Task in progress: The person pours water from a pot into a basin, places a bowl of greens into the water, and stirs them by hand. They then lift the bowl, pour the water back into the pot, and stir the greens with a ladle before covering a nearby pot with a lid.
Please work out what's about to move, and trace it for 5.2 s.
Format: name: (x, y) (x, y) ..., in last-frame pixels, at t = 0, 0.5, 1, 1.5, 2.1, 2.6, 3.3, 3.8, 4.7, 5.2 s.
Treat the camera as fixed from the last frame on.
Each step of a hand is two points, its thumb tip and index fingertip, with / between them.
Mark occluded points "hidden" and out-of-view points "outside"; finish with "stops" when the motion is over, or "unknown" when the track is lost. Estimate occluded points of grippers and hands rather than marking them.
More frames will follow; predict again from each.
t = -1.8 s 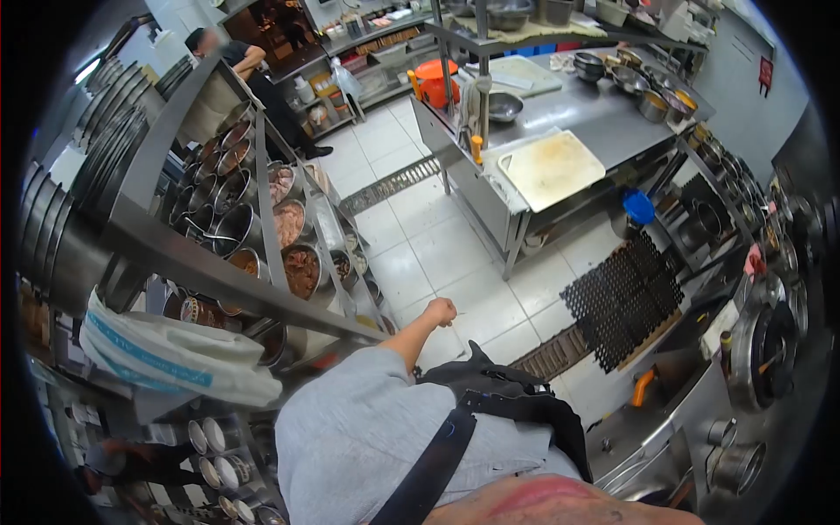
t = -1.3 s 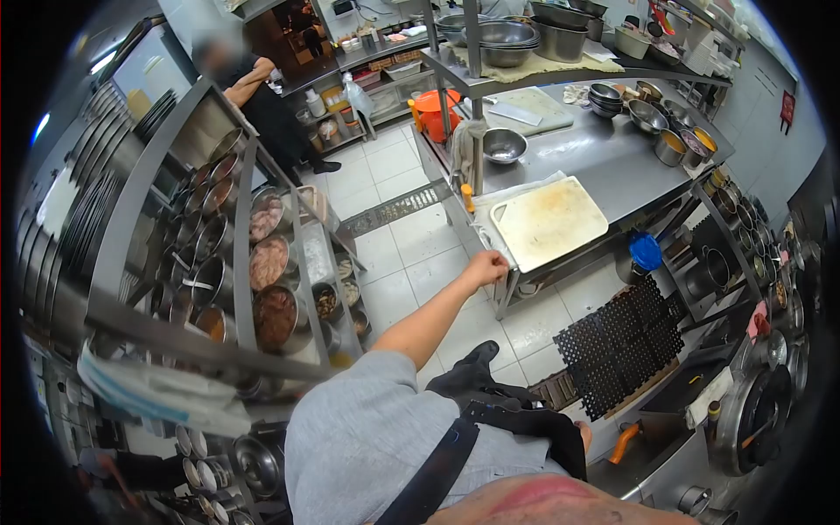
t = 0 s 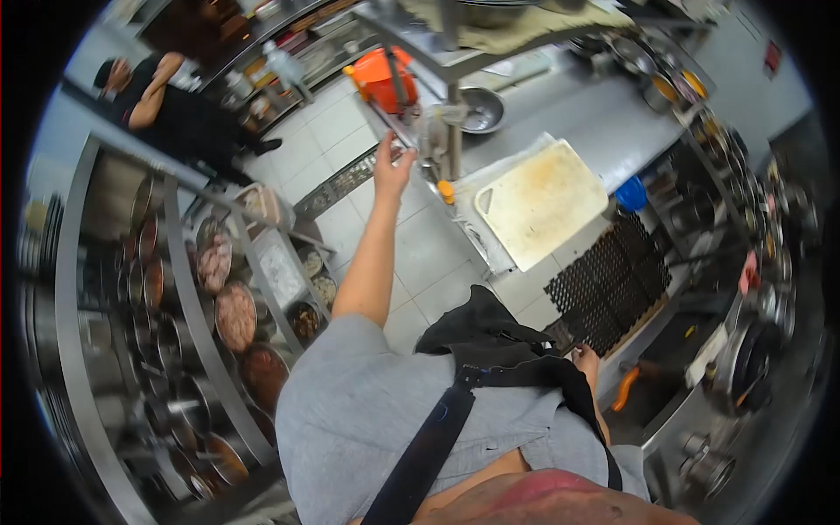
left hand: (410, 147)/(384, 128) (488, 224)/(489, 214) (554, 440)/(558, 434) outside outside outside outside outside outside outside
right hand: (576, 348)/(579, 345) (539, 469)/(542, 467) outside outside outside outside outside outside outside outside

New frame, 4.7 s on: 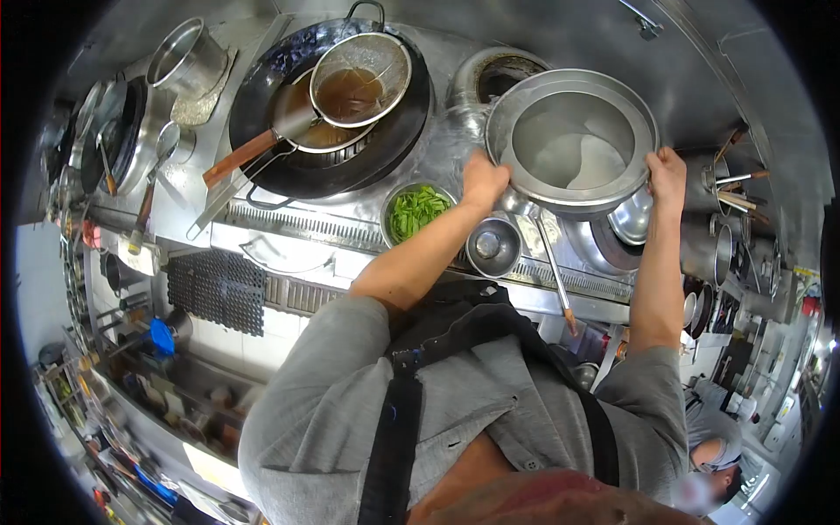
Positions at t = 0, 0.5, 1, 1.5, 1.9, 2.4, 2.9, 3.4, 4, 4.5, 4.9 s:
wide-rimmed steel pot: (572, 142) (614, 170) (590, 183) (531, 165) (496, 130) (483, 122) (520, 71) (549, 88) (564, 98) (544, 101) (540, 96)
left hand: (497, 163)/(490, 159) (539, 128)/(533, 123) (501, 170)/(497, 169) (484, 205)/(489, 206) (482, 191)/(485, 194) (501, 197)/(504, 197) (494, 143)/(499, 143) (528, 16)/outside (580, 40)/(583, 22) (479, 80)/(463, 68) (475, 67)/(466, 61)
right hand: (647, 152)/(655, 165) (632, 218)/(630, 227) (643, 209)/(646, 221) (605, 155)/(621, 166) (551, 101)/(573, 105) (432, 94)/(450, 88) (566, 52)/(581, 55) (566, 144)/(568, 153) (555, 261)/(555, 266) (568, 214)/(565, 220) (563, 139)/(561, 149)

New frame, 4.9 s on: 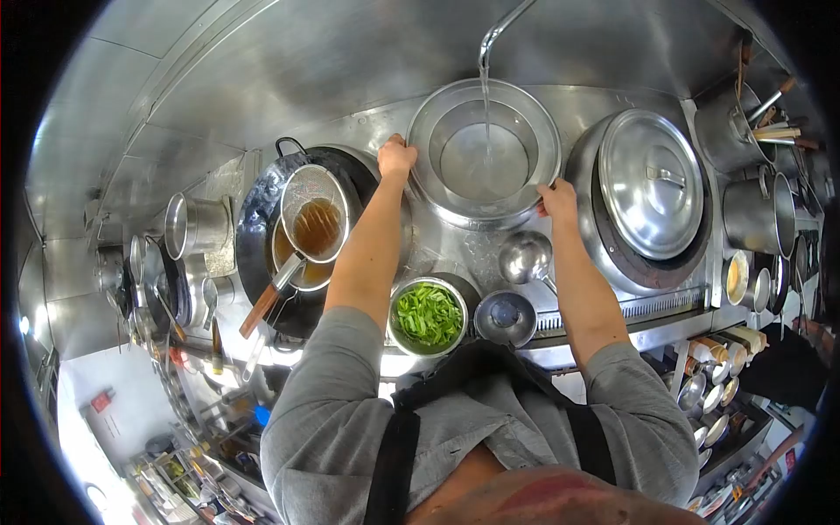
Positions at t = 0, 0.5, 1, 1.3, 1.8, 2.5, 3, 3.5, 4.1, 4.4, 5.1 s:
wide-rimmed steel pot: (483, 150) (468, 151) (513, 158) (443, 149) (529, 171) (470, 226) (475, 230) (462, 170) (484, 146) (482, 157) (482, 157)
left hand: (410, 145)/(401, 142) (368, 145)/(356, 154) (413, 145)/(403, 149) (344, 141)/(329, 150) (427, 172)/(420, 178) (446, 286)/(447, 282) (480, 293)/(482, 293) (438, 241)/(436, 233) (430, 195)/(424, 193) (434, 204)/(428, 206) (393, 326)/(386, 324)
right hand: (538, 178)/(543, 188) (569, 182)/(573, 191) (606, 197)/(617, 213) (537, 187)/(544, 197) (631, 204)/(640, 218) (429, 222)/(456, 208) (336, 278)/(347, 263) (449, 177)/(471, 162) (562, 164)/(568, 157) (596, 272)/(598, 258) (584, 335)/(587, 324)

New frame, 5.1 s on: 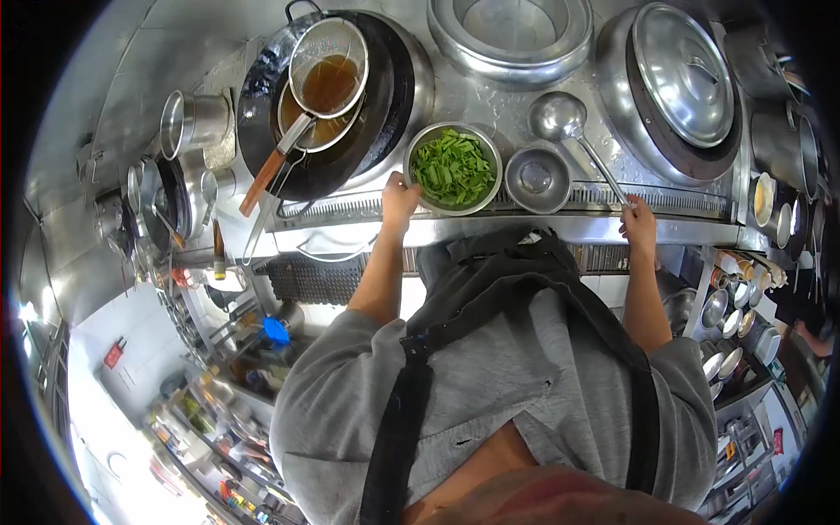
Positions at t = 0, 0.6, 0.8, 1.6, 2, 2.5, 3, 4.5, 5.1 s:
steel colander bowl of greens: (453, 168) (506, 8) (510, 24) (514, 22) (514, 22) (510, 29) outside outside outside
left hand: (414, 182)/(407, 180) (466, 1)/outside (483, 16)/(476, 14) (449, 203)/(452, 188) (468, 47)/(469, 34) (476, 11)/(469, 6) outside outside outside
right hand: (623, 204)/(626, 195) (637, 225)/(639, 217) (643, 237)/(645, 231) (588, 192)/(590, 186) (592, 197)/(594, 193) (630, 216)/(630, 213) (618, 123)/(615, 119) (588, 11)/(585, 15) (593, 6)/(592, 12)

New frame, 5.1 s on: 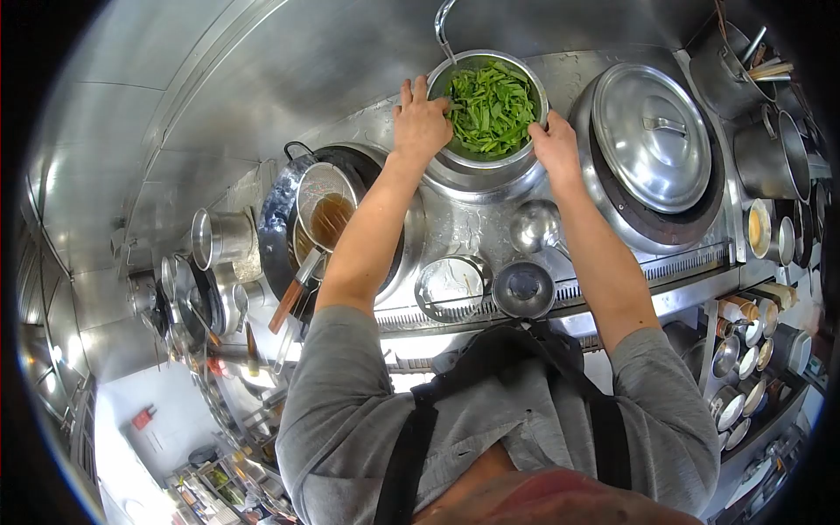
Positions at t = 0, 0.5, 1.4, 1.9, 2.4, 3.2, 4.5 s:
steel colander bowl of greens: (487, 109) (479, 112) (486, 124) (495, 134) (489, 214) (417, 325) (451, 294)
single green leaf: hidden hidden (464, 233) (467, 256) (420, 244) (417, 297) hidden
left hand: (444, 116)/(445, 106) (426, 117)/(429, 116) (458, 234)/(457, 229) (459, 250)/(461, 244) (412, 241)/(412, 233) (413, 302)/(416, 294) (369, 329)/(381, 324)
right hand: (536, 121)/(539, 125) (534, 118)/(538, 121) (533, 124)/(542, 128) (541, 133)/(545, 133) (533, 217)/(534, 211) (418, 316)/(413, 290) (476, 278)/(482, 273)

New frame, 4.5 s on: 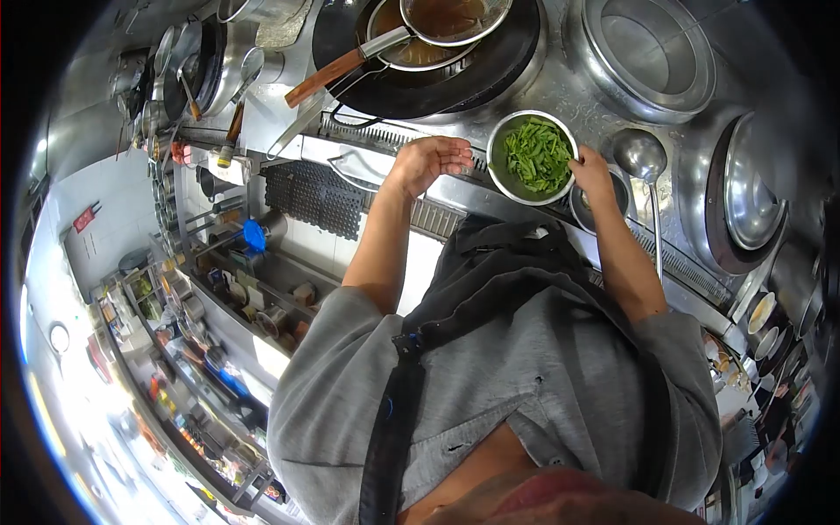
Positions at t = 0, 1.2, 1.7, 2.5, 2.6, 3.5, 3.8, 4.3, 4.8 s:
steel colander bowl of greens: (533, 157) (681, 147) (684, 160) (684, 151) (680, 148) (684, 147) (671, 146) (653, 144) (659, 141)
left hand: (449, 141)/(465, 143) (605, 196)/(609, 195) (699, 180)/(709, 148) (685, 95)/(687, 72) (679, 98)/(682, 68) (655, 77)/(661, 55) (669, 89)/(670, 65) (681, 88)/(677, 67) (688, 103)/(696, 104)
right hand: (570, 159)/(577, 159) (708, 191)/(707, 187) (707, 207)/(706, 201) (702, 191)/(699, 187) (702, 191)/(700, 186) (707, 192)/(704, 194) (699, 186)/(695, 185) (692, 183)/(689, 184) (695, 181)/(691, 178)

